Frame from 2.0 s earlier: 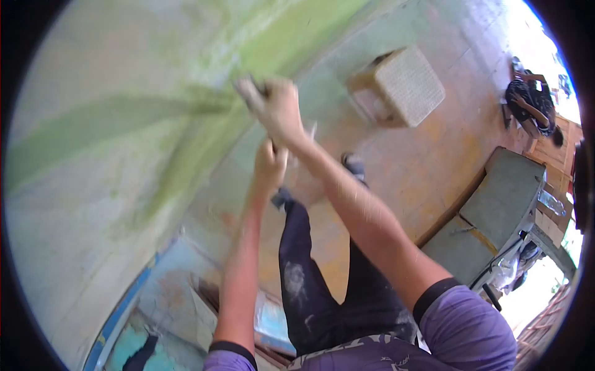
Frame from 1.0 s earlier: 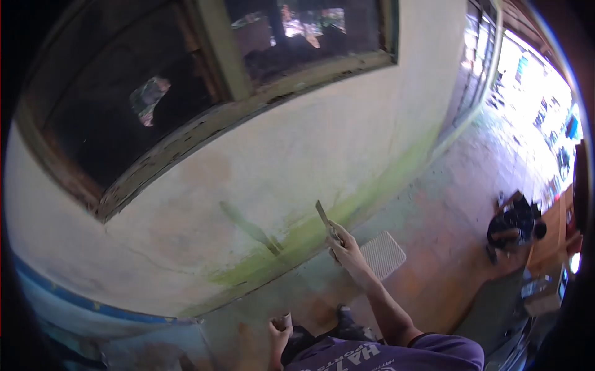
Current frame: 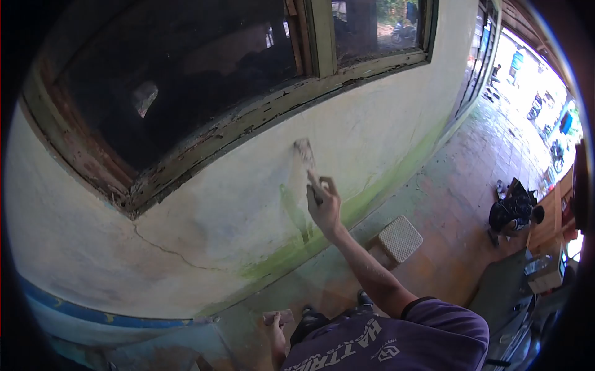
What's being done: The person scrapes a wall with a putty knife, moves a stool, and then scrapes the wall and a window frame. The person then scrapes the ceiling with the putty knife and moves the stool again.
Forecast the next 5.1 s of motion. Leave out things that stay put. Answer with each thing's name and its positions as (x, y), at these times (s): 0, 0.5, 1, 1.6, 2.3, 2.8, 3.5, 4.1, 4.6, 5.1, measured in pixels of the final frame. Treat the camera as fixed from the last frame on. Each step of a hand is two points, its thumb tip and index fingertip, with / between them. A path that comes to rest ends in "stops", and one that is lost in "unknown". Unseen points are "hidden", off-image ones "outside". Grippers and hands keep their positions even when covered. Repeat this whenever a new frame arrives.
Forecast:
metal putty knife: (309, 167) (320, 176) (355, 237) (431, 240) (435, 216) (435, 175) (394, 110) (389, 107) (382, 120) (394, 232)
piece of reddish sandpaper: (278, 317) (272, 309) (295, 295) (347, 182) (381, 211) (402, 267) (380, 282) (341, 284) (349, 269) (350, 275)
left hand: (278, 316)/(270, 314) (271, 304)/(266, 302) (298, 295)/(295, 294) (356, 184)/(347, 171) (384, 214)/(380, 213) (403, 266)/(395, 270) (379, 282)/(370, 282) (340, 284)/(331, 284) (347, 270)/(339, 268) (352, 275)/(342, 276)
right hand: (312, 187)/(311, 172) (319, 189)/(322, 175) (355, 242)/(354, 235) (433, 243)/(433, 238) (439, 224)/(436, 216) (440, 183)/(437, 178) (397, 125)/(397, 112) (393, 123)/(392, 109) (386, 136)/(385, 123) (397, 235)/(394, 232)

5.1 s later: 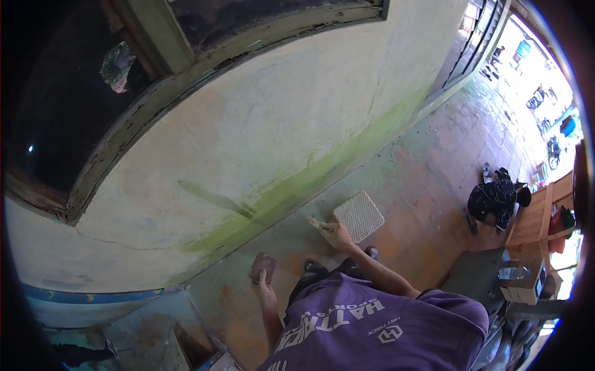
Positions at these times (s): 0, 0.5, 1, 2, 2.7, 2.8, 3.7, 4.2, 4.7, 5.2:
metal putty knife: (320, 225) (345, 245) (380, 254) (335, 260) (310, 309) (300, 309) (263, 268) (267, 219) (264, 201) (265, 202)
piece of reddish sandpaper: (263, 268) (169, 164) (303, 229) (280, 274) (273, 312) (269, 312) (253, 289) (267, 247) (278, 218) (278, 219)
left hand: (261, 270)/(257, 267) (182, 171)/(178, 164) (305, 231)/(301, 230) (282, 281)/(282, 274) (274, 316)/(274, 308) (273, 318)/(274, 309) (252, 289)/(250, 288) (272, 243)/(270, 244) (273, 223)/(274, 221) (272, 224)/(274, 217)
right hand: (322, 230)/(321, 225) (352, 252)/(347, 243) (382, 263)/(382, 253) (336, 262)/(332, 266) (313, 312)/(308, 317) (301, 312)/(298, 315) (266, 261)/(262, 262) (267, 215)/(265, 220) (262, 198)/(263, 200) (263, 200)/(264, 202)

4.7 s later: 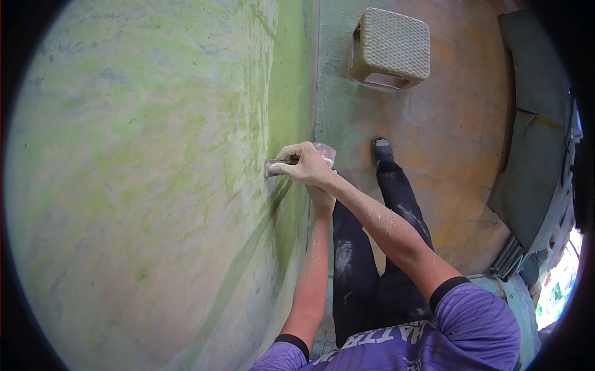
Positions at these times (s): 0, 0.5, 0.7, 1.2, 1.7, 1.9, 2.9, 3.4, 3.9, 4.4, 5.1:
metal putty knife: (281, 167) (283, 165) (278, 171) (284, 168) (280, 169) (283, 166) (287, 155) (284, 146) (284, 140) (285, 137) (348, 247)
left hand: (326, 169)/(322, 163) (325, 167)/(316, 156) (328, 170)/(318, 163) (330, 171)/(320, 164) (327, 172)/(318, 166) (322, 169)/(315, 165) (318, 161)/(313, 159) (315, 153)/(310, 154) (317, 151)/(311, 152) (312, 156)/(301, 154) (384, 264)/(369, 255)
right hand: (273, 169)/(278, 165) (277, 168)/(282, 163) (272, 177)/(278, 170) (278, 171)/(285, 166) (273, 173)/(281, 169) (276, 164)/(283, 165) (275, 148)/(283, 154) (273, 140)/(283, 145) (274, 131)/(280, 139) (269, 114)/(275, 130) (362, 264)/(364, 245)

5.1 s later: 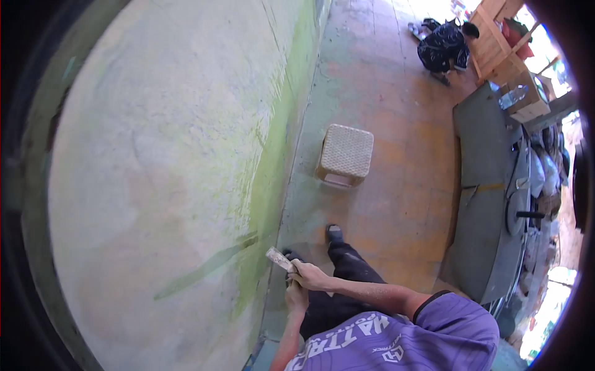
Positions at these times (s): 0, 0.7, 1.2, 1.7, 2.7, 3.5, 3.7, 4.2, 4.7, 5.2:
metal putty knife: (284, 262) (406, 256) (425, 244) (474, 154) (420, 36) hidden hidden hidden outside outside
piece of reddish sandpaper: hidden (317, 315) (360, 330) (401, 268) (378, 97) (389, 51) (373, 49) (359, 26) (372, 18) (385, 17)
left hand: (307, 280)/(299, 276) (323, 319)/(303, 316) (360, 327)/(353, 326) (395, 273)/(391, 268) (381, 93)/(369, 97) (389, 47)/(379, 51) (373, 46)/(364, 50) (359, 24)/(349, 24) (373, 15)/(365, 21) (386, 15)/(381, 19)
right hand: (291, 274)/(294, 264) (408, 267)/(410, 257) (432, 252)/(428, 243) (481, 159)/(474, 157) (433, 42)/(420, 39) unknown

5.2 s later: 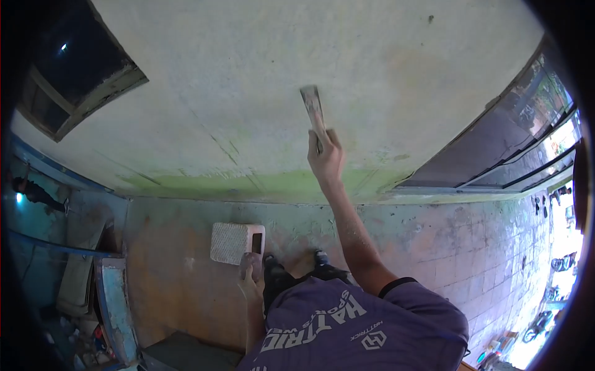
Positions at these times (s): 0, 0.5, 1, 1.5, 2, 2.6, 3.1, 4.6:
metal putty knife: (315, 115) (360, 195) (325, 155) (318, 176) (314, 175) (312, 174) (298, 174) (309, 173)
piece of reddish sandpaper: (252, 266) (266, 265) (283, 267) (278, 268) (294, 261) (288, 262) (291, 260) (286, 267)
left hand: (253, 268)/(249, 261) (268, 264)/(266, 256) (284, 268)/(279, 263) (280, 268)/(277, 263) (294, 262)/(293, 260) (287, 262)/(287, 260) (290, 260)/(290, 259) (286, 267)/(285, 265)
right hand: (315, 134)/(317, 116) (359, 199)/(355, 204) (324, 157)/(326, 162) (316, 175)/(320, 178) (310, 173)/(317, 178) (307, 172)/(313, 177) (292, 172)/(298, 174) (304, 172)/(313, 177)

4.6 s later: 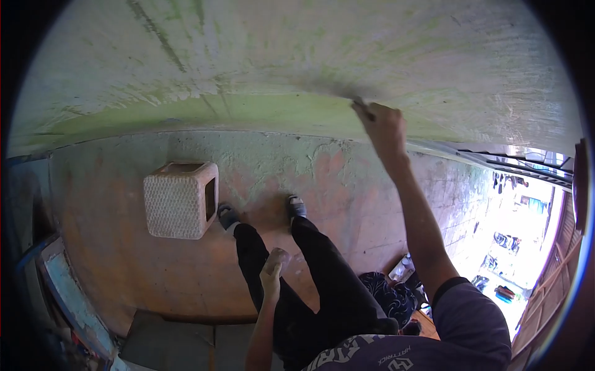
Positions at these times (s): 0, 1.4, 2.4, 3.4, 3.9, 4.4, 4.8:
metal putty knife: (363, 109) (312, 100) (325, 89) (333, 218) (416, 309) outside outside
piece of reddish sandpaper: (279, 260) (255, 268) (226, 289) (229, 306) (386, 340) hidden hidden
left hand: (280, 262)/(276, 255) (257, 268)/(253, 258) (227, 291)/(223, 281) (227, 307)/(203, 302) (381, 344)/(378, 333) outside outside
right hand: (353, 104)/(368, 118) (297, 95)/(314, 103) (310, 85)/(322, 87) (320, 184)/(337, 216) (428, 302)/(417, 313) outside outside

